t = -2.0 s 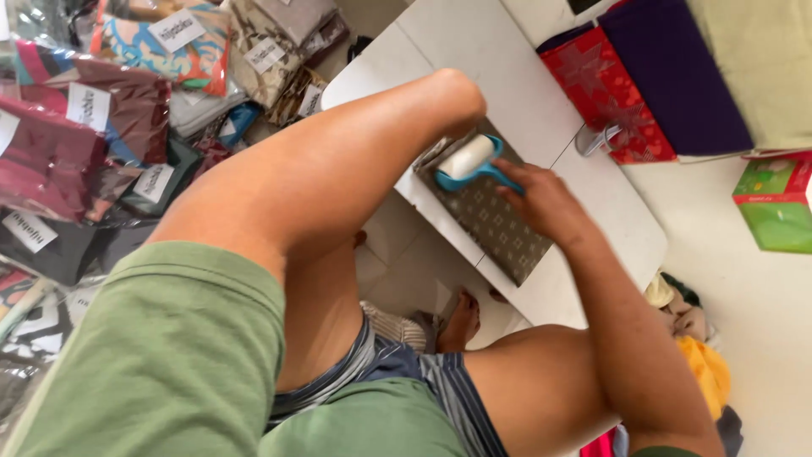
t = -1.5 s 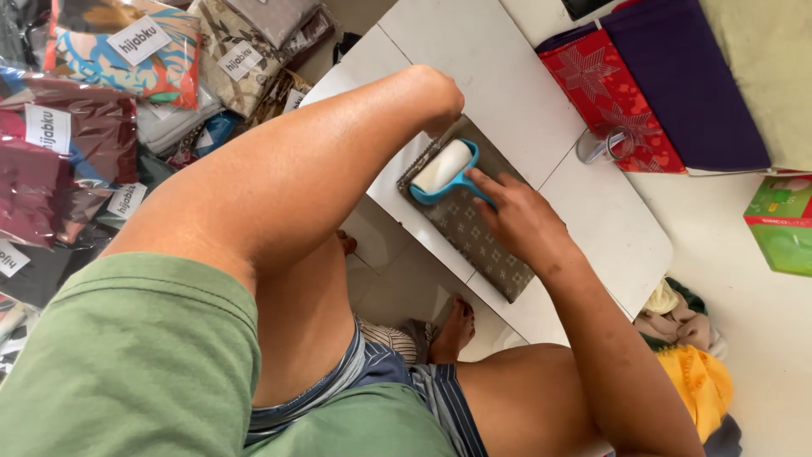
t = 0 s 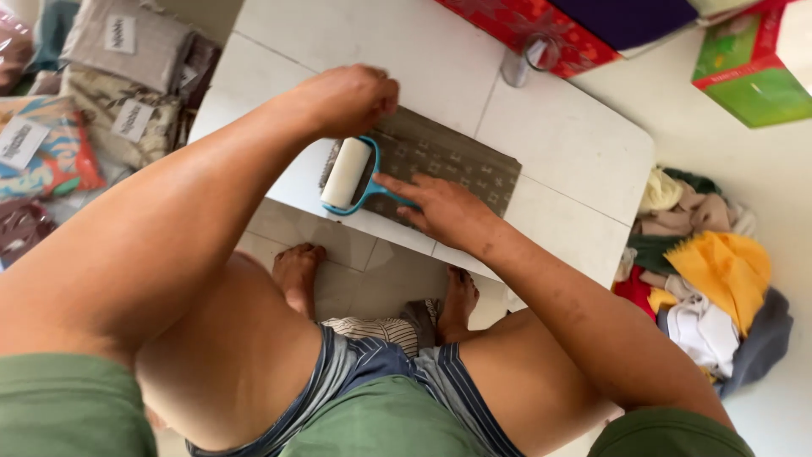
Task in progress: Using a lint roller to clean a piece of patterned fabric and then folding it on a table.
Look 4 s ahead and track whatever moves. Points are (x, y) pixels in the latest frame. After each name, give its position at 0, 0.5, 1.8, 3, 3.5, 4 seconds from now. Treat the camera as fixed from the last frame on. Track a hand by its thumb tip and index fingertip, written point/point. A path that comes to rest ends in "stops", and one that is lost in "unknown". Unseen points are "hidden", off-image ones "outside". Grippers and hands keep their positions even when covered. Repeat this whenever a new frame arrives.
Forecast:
blue-handled lint roller: (359, 179) (514, 224) (384, 128) (507, 190) (503, 221) (395, 170)
left hand: (373, 108)/(386, 112) (337, 187)/(356, 138) (336, 121)/(345, 101) (329, 155)/(354, 118) (335, 169)/(354, 157) (333, 132)/(341, 129)
right hand: (399, 211)/(374, 179) (552, 243)/(522, 220) (414, 145)/(392, 121) (533, 203)/(511, 180) (530, 237)/(512, 217) (420, 187)/(402, 161)

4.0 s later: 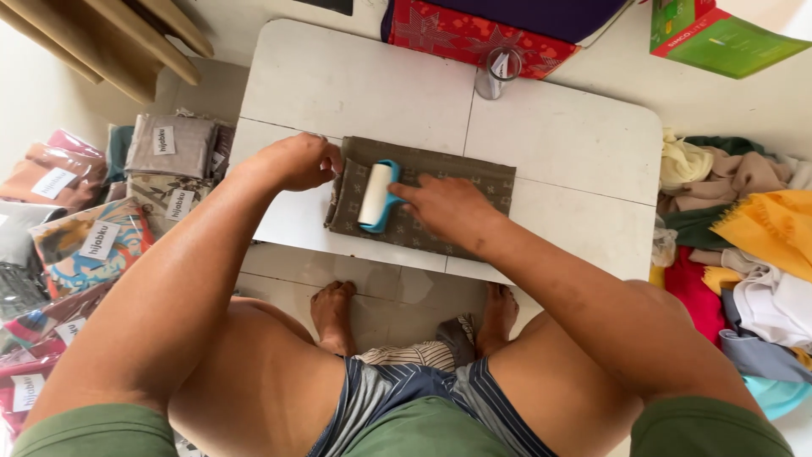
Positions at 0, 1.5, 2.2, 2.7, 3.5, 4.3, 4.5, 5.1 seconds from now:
blue-handled lint roller: (384, 197) (363, 217) (498, 234) (498, 217) (490, 168) (418, 176) (358, 169) outside
left hand: (331, 177)/(338, 172) (329, 181)/(339, 172) (336, 206)/(345, 183) (340, 215)/(350, 178) (335, 217)/(349, 176) (333, 181)/(339, 162) (332, 150)/(343, 134) (372, 169)/(381, 127)
right hand: (409, 208)/(391, 188) (386, 229)/(369, 212) (529, 247)/(507, 232) (512, 241)/(513, 220) (506, 191)/(512, 173) (455, 181)/(435, 168) (396, 178)/(372, 162) outside

